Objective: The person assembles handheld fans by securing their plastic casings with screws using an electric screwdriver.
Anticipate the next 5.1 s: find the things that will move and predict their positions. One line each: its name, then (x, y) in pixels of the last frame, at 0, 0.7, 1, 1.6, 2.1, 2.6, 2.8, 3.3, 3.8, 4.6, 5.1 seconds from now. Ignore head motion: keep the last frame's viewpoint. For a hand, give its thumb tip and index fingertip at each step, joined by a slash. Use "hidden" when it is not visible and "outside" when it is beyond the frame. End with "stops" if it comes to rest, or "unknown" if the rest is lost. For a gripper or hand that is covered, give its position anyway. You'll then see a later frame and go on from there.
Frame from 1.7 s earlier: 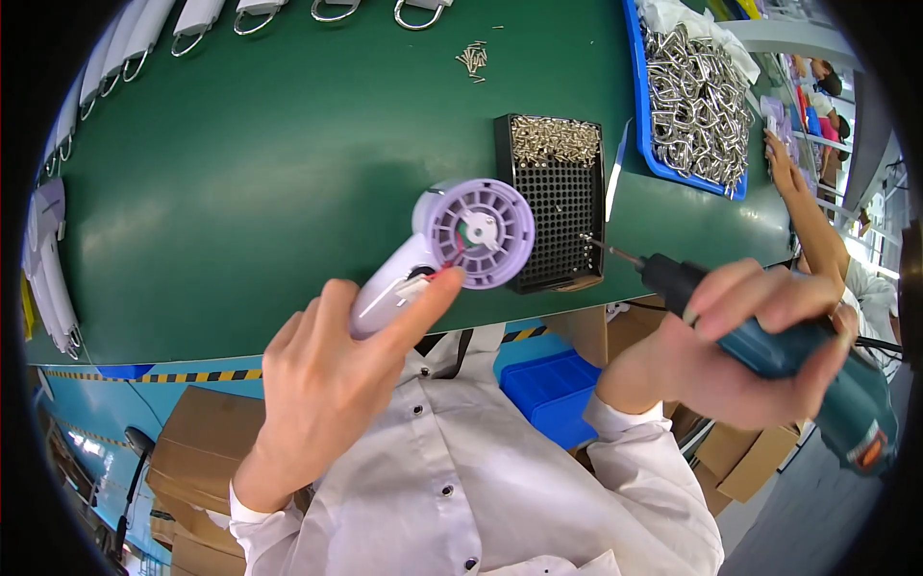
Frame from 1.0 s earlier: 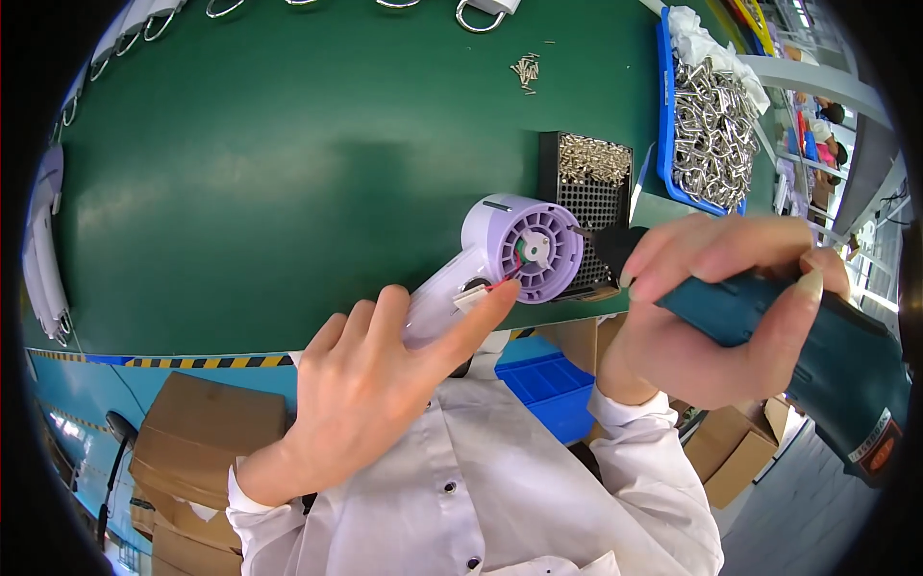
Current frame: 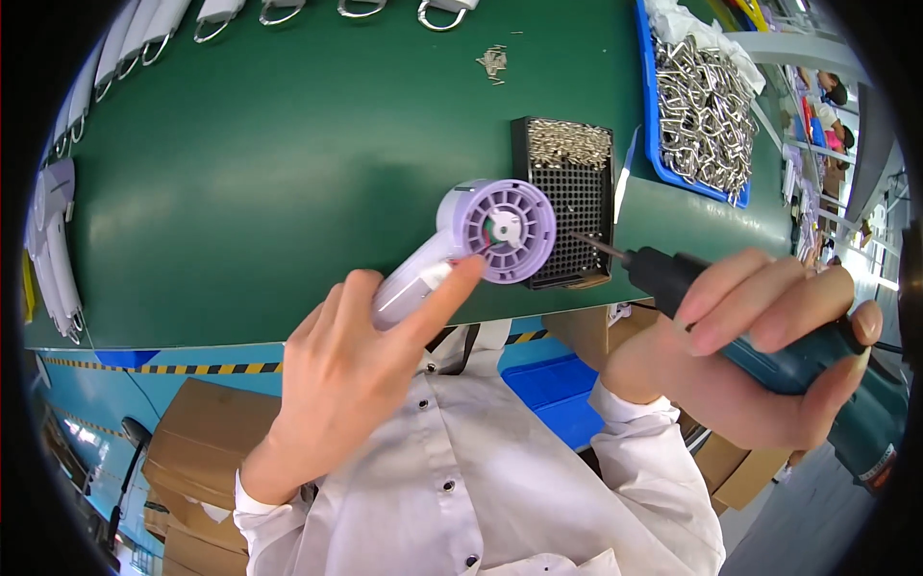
teal electric screwdriver: (779, 350) (764, 305) (763, 307) (762, 310) (763, 302) (770, 356) (736, 344) (667, 286) (689, 300) (762, 323) (760, 324)
right hand: (848, 393)/(864, 308) (771, 258)/(773, 239) unknown

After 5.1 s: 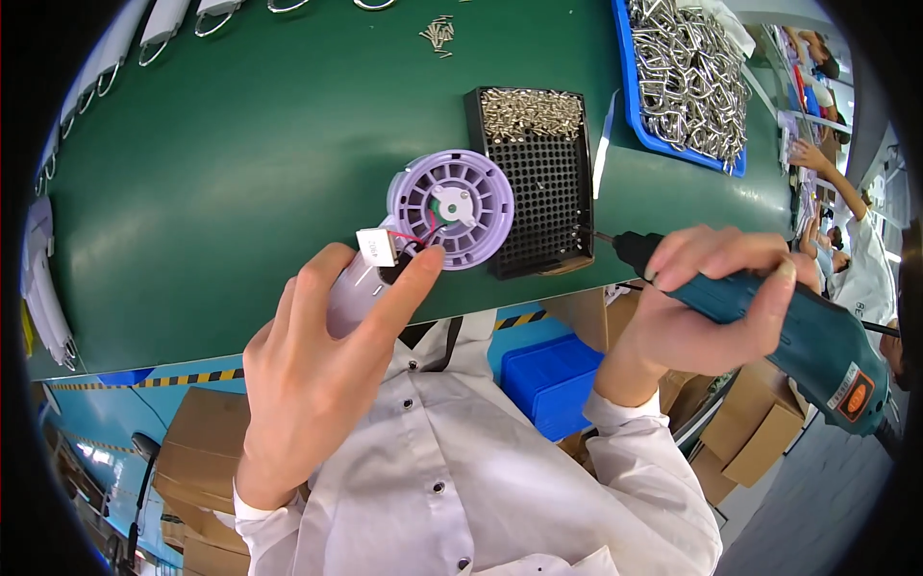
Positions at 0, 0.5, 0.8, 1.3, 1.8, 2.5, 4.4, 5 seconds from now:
teal electric screwdriver: (767, 314) (726, 427) (728, 423) (734, 462) (756, 437) (775, 411) (757, 354) (774, 346)
lilac handheld fan: (404, 245) (420, 244) (423, 243) (428, 240) (419, 234) outside outside outside
left hand: (362, 319)/(423, 257) (370, 315)/(429, 256) (365, 316)/(431, 256) (373, 320)/(442, 244) (377, 317)/(439, 244) outside outside (81, 129)/(74, 123)
right hand: (794, 284)/(803, 248) (827, 522)/(888, 383) (819, 483)/(869, 352) (630, 427)/(718, 324) (570, 383)/(667, 310) (789, 381)/(792, 349) (763, 320)/(761, 295) (793, 313)/(786, 290)

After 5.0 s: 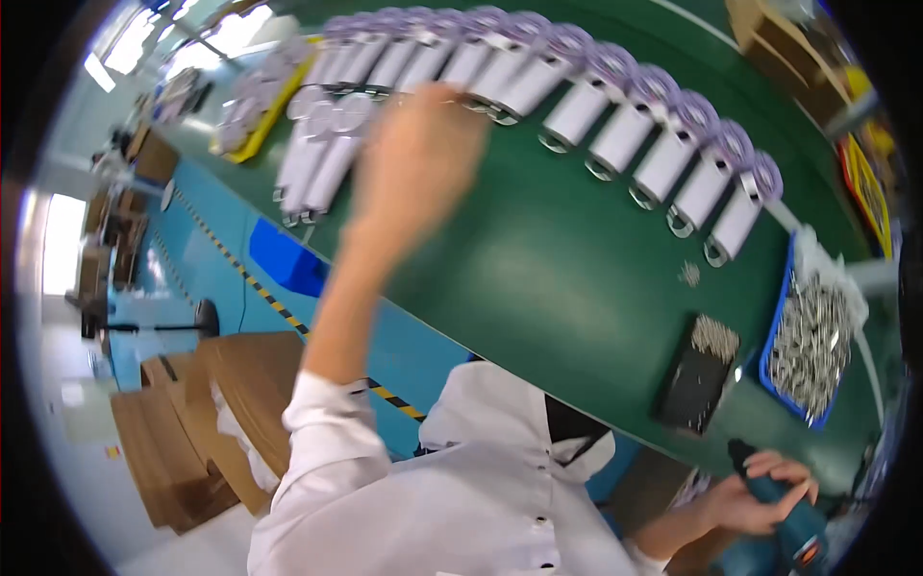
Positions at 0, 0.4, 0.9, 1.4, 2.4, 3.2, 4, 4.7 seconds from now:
teal electric screwdriver: (783, 511) (793, 468) (797, 452) (790, 463) (694, 441) (773, 480) stops
lilac handheld fan: (337, 156) (301, 145) (385, 196) (581, 289) (607, 298) (605, 291) (601, 335) (608, 381)
left hand: (473, 128)/(461, 112) (293, 161)/(283, 165) (380, 214)/(386, 206) (595, 338)/(587, 308) (625, 345)/(615, 309) (585, 351)/(589, 287) (554, 365)/(614, 336) (551, 399)/(616, 381)
right hand: (803, 487)/(803, 473) (800, 433)/(813, 419) (801, 417)/(812, 405) (815, 445)/(819, 423) (720, 472)/(732, 414) (800, 485)/(816, 445) (782, 466)/(794, 445) (803, 499)/(812, 453)

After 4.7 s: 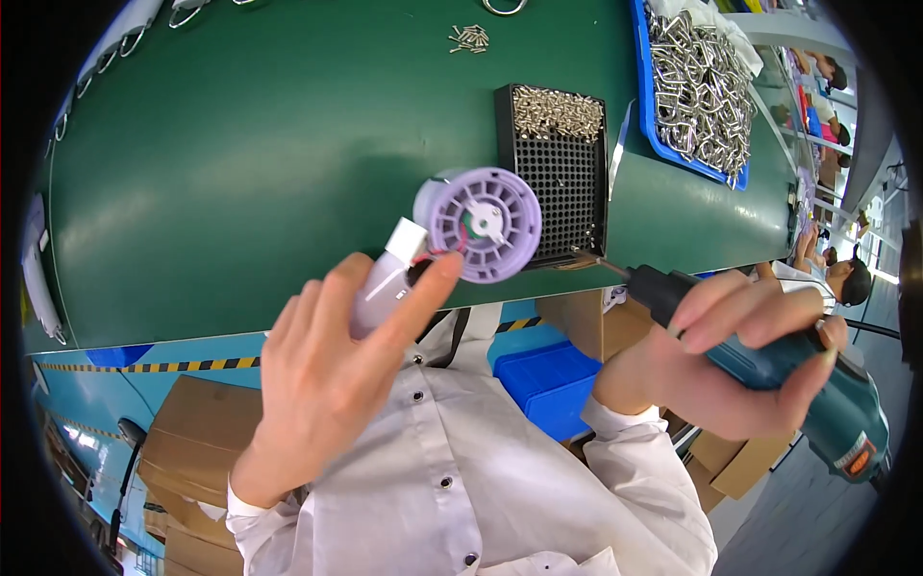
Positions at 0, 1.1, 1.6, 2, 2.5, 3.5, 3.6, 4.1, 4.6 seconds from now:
teal electric screwdriver: (772, 360) (760, 298) (770, 307) (775, 314) (768, 300) (736, 400) (724, 400) (685, 410) (777, 350)
left hand: (373, 319)/(439, 260) (381, 328)/(458, 267) (376, 330)/(451, 267) (378, 324)/(433, 270) (369, 328)/(438, 267) (381, 323)/(453, 266) (379, 323)/(449, 267) (377, 329)/(456, 268) (372, 324)/(455, 259)
right hand: (825, 385)/(835, 321) (802, 273)/(787, 172) (839, 368)/(872, 235) (798, 288)/(814, 247) (788, 265)/(791, 243) (807, 491)/(849, 372) (797, 503)/(837, 368) (702, 467)/(733, 352) (817, 354)/(831, 295)

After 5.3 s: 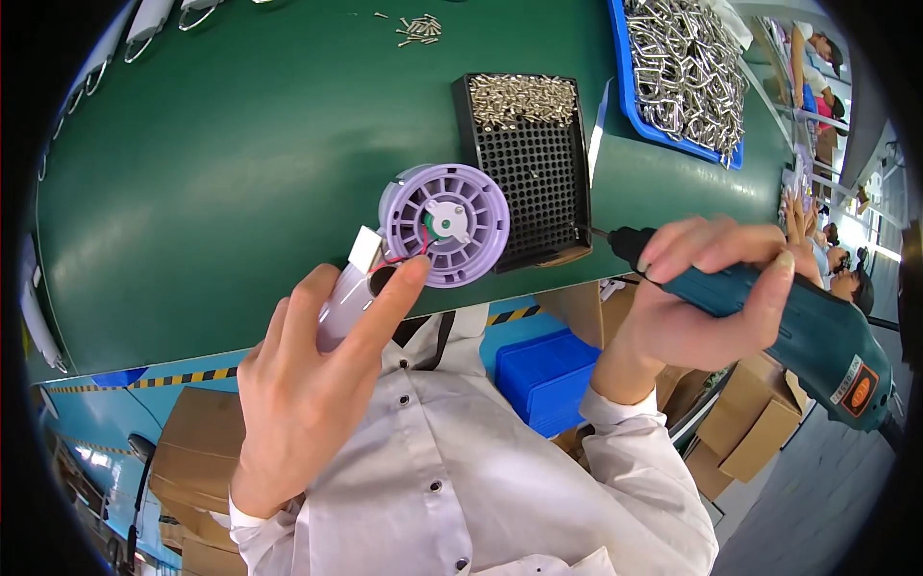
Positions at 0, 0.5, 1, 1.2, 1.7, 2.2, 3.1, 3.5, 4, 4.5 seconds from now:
teal electric screwdriver: (767, 314) (720, 430) (704, 451) (708, 445) (697, 406) (619, 442) (801, 478) (767, 421) (667, 330) (653, 279)
lilac handheld fan: (399, 259) (406, 256) (407, 260) (407, 258) (406, 256) (414, 251) (383, 252) outside outside outside
left hand: (350, 333)/(411, 267) (353, 334)/(428, 262) (355, 333)/(432, 269) (357, 335)/(431, 266) (381, 328)/(421, 265) (371, 338)/(439, 264) (379, 305)/(399, 217) outside outside unknown

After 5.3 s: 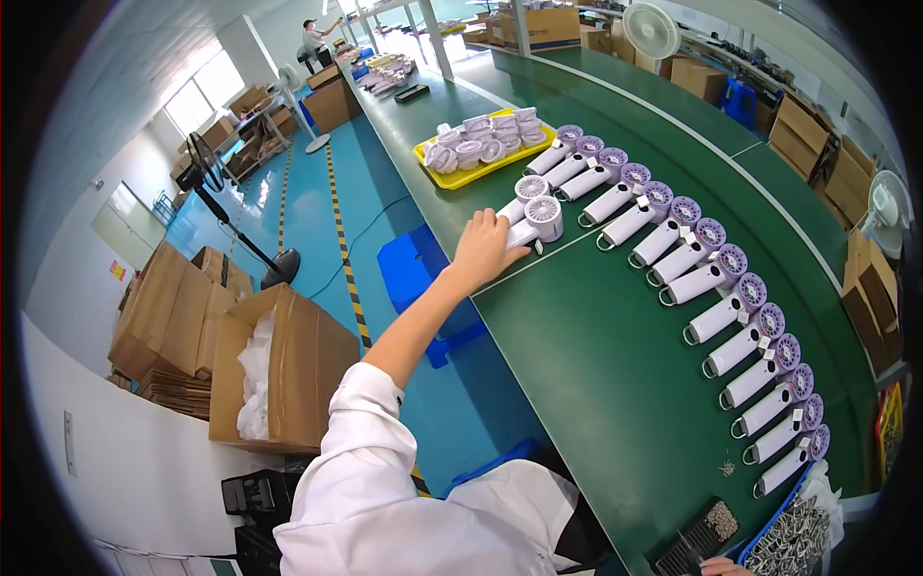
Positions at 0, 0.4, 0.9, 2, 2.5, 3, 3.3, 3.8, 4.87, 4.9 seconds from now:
teal electric screwdriver: (695, 564) (708, 572) (708, 575) outside outside outside outside stops
lilac handheld fan: (525, 229) (530, 232) (595, 342) (678, 471) (674, 467) (683, 477) stops
left hand: (524, 252)/(502, 225) (534, 260)/(507, 239) (610, 351)/(603, 354) (669, 507)/(676, 477) (662, 494)/(646, 483) (650, 508)/(642, 497) (636, 548)/(663, 540) (628, 551)/(621, 547) (647, 524)/(623, 535) (647, 515)/(624, 519)
right hand: outside outside/(744, 568) outside outside outside/(770, 575) outside outside unknown

